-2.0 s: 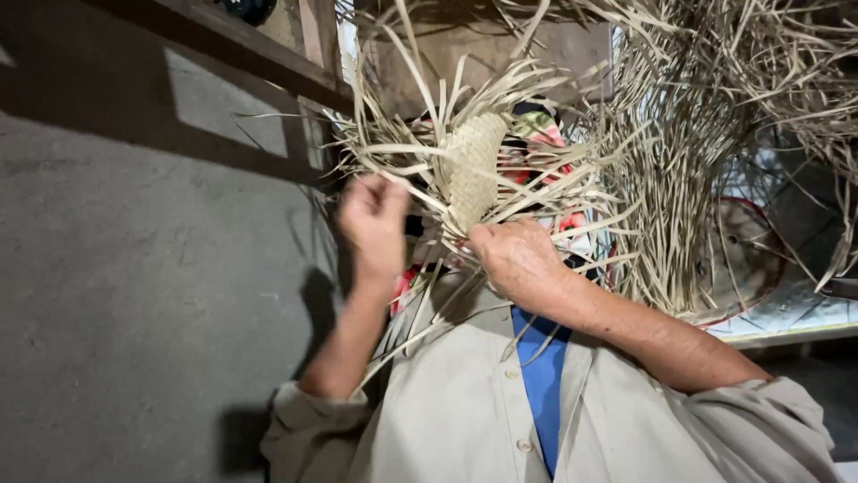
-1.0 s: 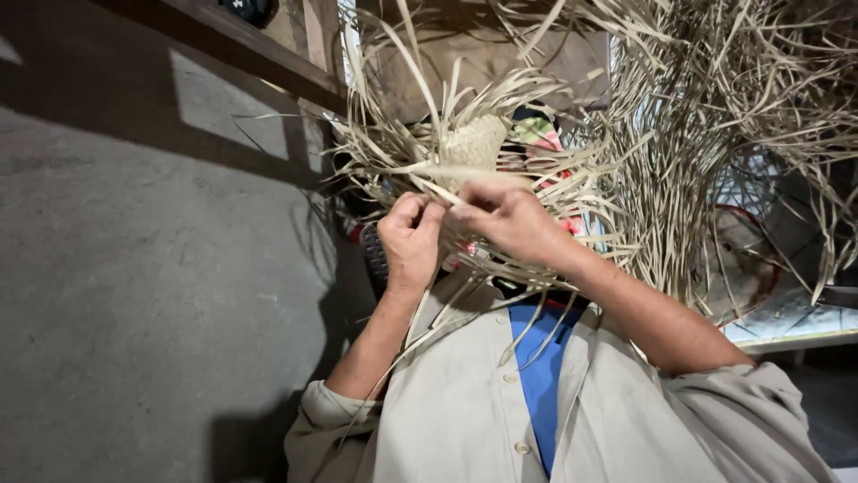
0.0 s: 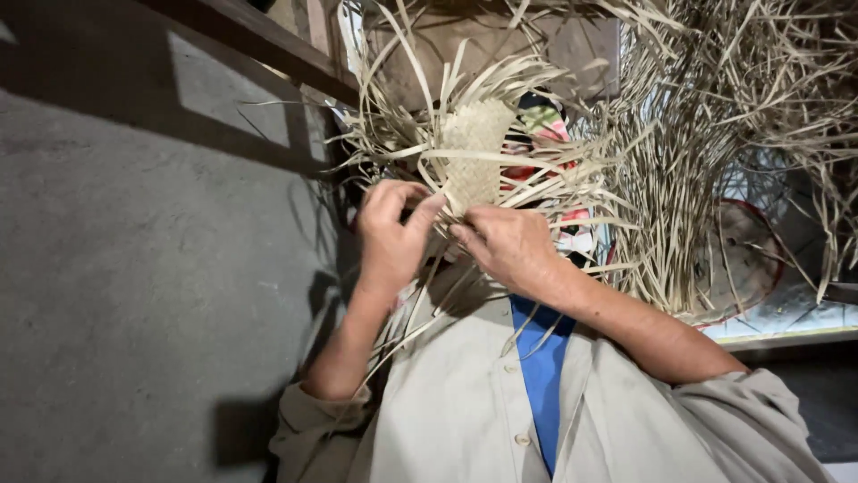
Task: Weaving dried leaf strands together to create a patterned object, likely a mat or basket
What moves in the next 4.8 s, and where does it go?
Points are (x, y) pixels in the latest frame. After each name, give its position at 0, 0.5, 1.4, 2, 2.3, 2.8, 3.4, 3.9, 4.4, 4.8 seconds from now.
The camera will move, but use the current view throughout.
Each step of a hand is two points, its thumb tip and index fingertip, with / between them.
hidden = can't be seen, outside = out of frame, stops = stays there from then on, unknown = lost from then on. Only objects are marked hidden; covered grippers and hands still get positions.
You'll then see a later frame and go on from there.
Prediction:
left hand: (441, 195)/(423, 198) (431, 211)/(439, 207) (442, 198)/(446, 196) (444, 199)/(447, 199) (453, 206)/(449, 210) (434, 203)/(441, 206) (447, 193)/(443, 204) (447, 205)/(439, 208) (450, 203)/(442, 205) (450, 212)/(442, 211)
right hand: (453, 227)/(477, 236) (441, 207)/(439, 191) (448, 209)/(447, 208) (463, 208)/(461, 206) (444, 202)/(437, 200) (443, 192)/(441, 183) (495, 257)/(540, 214) (471, 225)/(460, 180) (650, 132)/(645, 126) (462, 259)/(481, 212)

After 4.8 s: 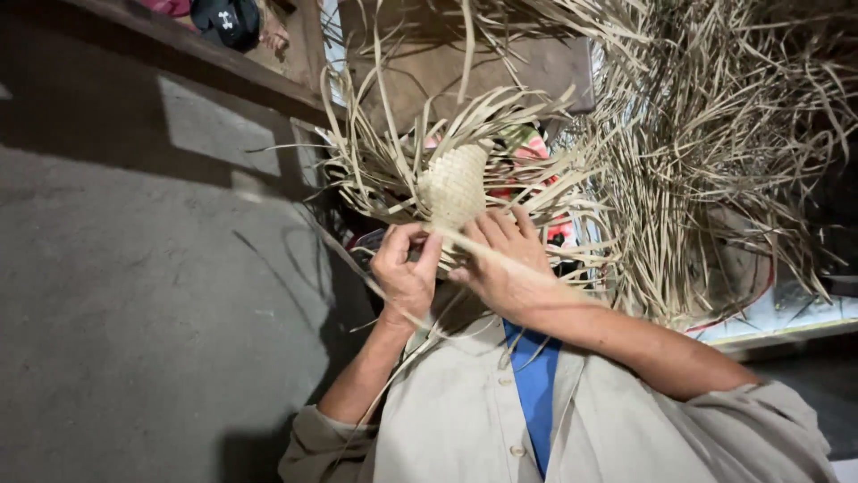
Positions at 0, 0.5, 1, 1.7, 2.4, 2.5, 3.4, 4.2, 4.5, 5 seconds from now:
partly woven dried-leaf piece: (454, 188) (454, 196) (456, 193) (448, 182) (456, 190) (454, 190) (451, 174) (440, 156) (442, 176) (440, 211)
left hand: (435, 233)/(427, 232) (328, 184)/(327, 198) (442, 225)/(433, 216) (436, 227)/(423, 218) (435, 220)/(429, 232) (434, 221)/(428, 233) (423, 213)/(418, 208) (396, 182)/(397, 175) (406, 203)/(407, 197) (412, 257)/(410, 248)
right hand: (450, 277)/(465, 231) (463, 262)/(475, 265) (451, 261)/(466, 260) (434, 239)/(417, 210) (407, 321)/(413, 319) (406, 366)/(404, 383) (447, 277)/(459, 244) (446, 204)/(453, 203) (449, 246)/(459, 245) (447, 267)/(455, 268)

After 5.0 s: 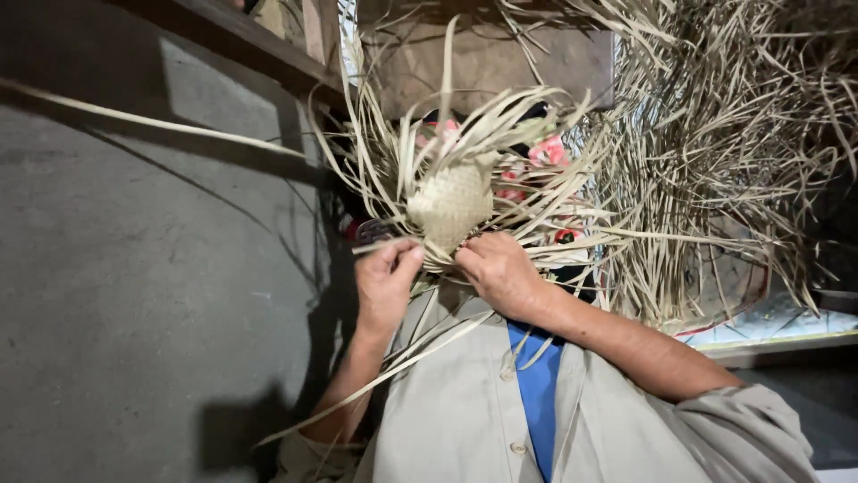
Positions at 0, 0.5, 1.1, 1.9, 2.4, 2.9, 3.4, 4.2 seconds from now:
partly woven dried-leaf piece: (453, 204) (456, 217) (456, 217) (457, 197) (458, 192) stops
left hand: (421, 251)/(419, 241) (429, 262)/(429, 258) (428, 262)/(432, 263) (419, 246)/(429, 243) (435, 240)/(434, 237) (435, 232)/(437, 230) (437, 237)/(433, 236) (427, 224)/(427, 236)
right hand: (455, 262)/(463, 264) (465, 274)/(466, 266) (449, 295)/(461, 265) (429, 265)/(437, 263) (432, 271)/(449, 266) (455, 247)/(455, 241) (443, 248)/(430, 244) (477, 323)/(464, 284)

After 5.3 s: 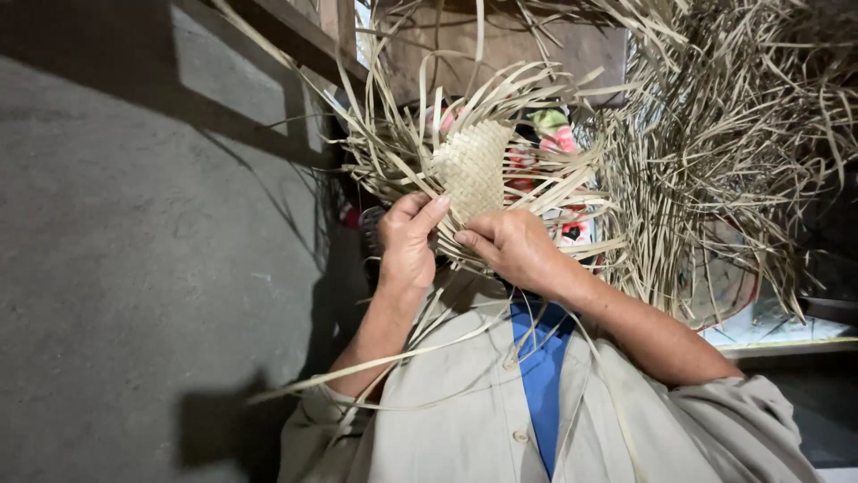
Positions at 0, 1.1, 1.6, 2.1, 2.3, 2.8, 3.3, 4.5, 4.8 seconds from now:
partly woven dried-leaf piece: (472, 170) (477, 161) (477, 171) (475, 153) (473, 154) (471, 159) stops
left hand: (448, 195)/(438, 199) (450, 195)/(444, 192) (453, 190)/(446, 202) (440, 239)/(440, 251) (458, 239)/(451, 239) (435, 202)/(434, 203) (431, 187)/(436, 183) (446, 193)/(446, 196) (437, 190)/(437, 193)
right hand: (458, 235)/(477, 246) (453, 211)/(459, 204) (402, 377)/(406, 382) (466, 192)/(472, 174) (458, 208)/(467, 219) (452, 206)/(459, 194) (449, 209)/(453, 204) (454, 201)/(426, 186) (465, 186)/(460, 182)

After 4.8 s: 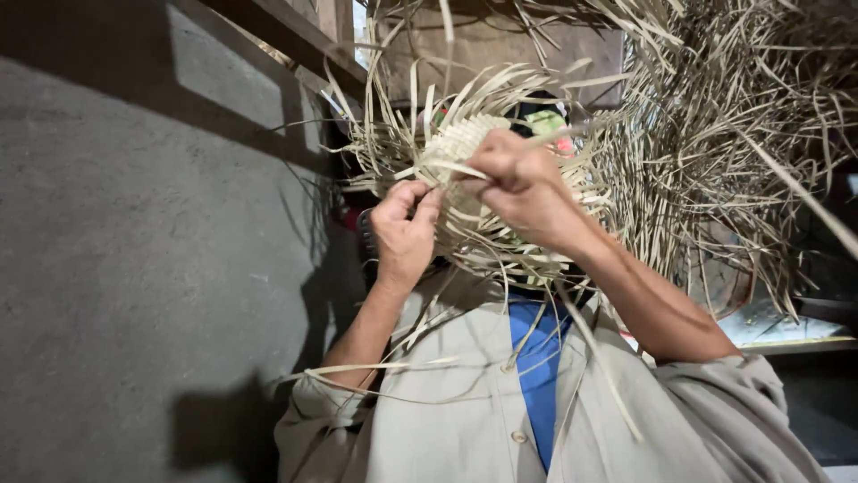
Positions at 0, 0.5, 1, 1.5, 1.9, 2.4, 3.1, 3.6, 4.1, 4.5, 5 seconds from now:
left hand: (434, 192)/(434, 195) (436, 192)/(435, 199) (451, 189)/(445, 198) (412, 164)/(412, 178) (437, 189)/(435, 197) (447, 191)/(435, 189) (446, 185)/(442, 196) (432, 186)/(435, 197) (444, 205)/(431, 196) (445, 202)/(446, 201) (434, 191)/(442, 185)
right hand: (461, 187)/(456, 184) (442, 184)/(452, 180) (665, 247)/(533, 286) (467, 241)/(476, 252) (464, 229)/(467, 239) (449, 203)/(435, 184) (414, 295)/(416, 292) (478, 371)/(453, 367) (459, 223)/(462, 224) (465, 224)/(469, 219) (455, 209)/(458, 203)

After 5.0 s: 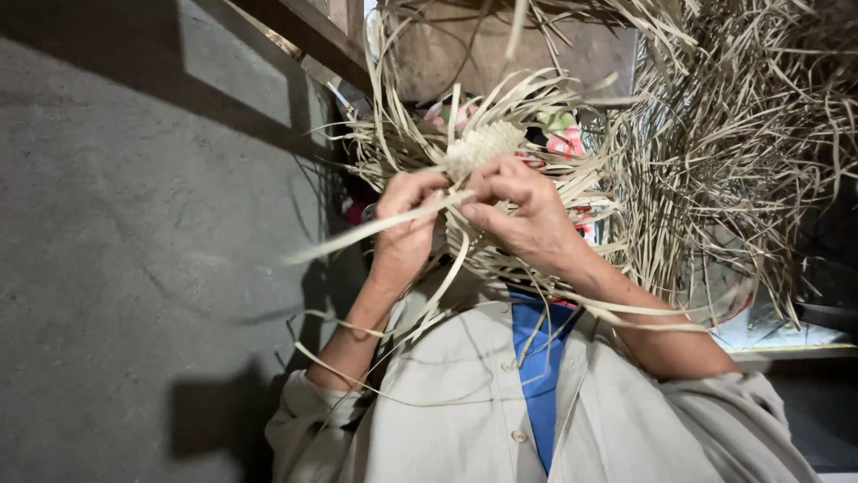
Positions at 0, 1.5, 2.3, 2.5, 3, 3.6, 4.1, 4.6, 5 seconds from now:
partly woven dried-leaf piece: (483, 158) (483, 179) (488, 179) (484, 186) (486, 173) stops
left hand: (440, 193)/(448, 188) (464, 210)/(462, 218) (465, 207)/(464, 208) (374, 141)/(371, 142) (463, 202)/(452, 204) (473, 193)/(466, 184) (471, 197)/(455, 203) (472, 203)/(457, 189) (463, 204)/(444, 195)
right hand: (461, 211)/(464, 205) (568, 209)/(505, 218) (473, 250)/(483, 262) (472, 255)/(476, 265) (471, 247)/(480, 241) (474, 240)/(496, 250) (475, 228)/(490, 235) (475, 192)/(465, 192) (474, 194)/(464, 195)

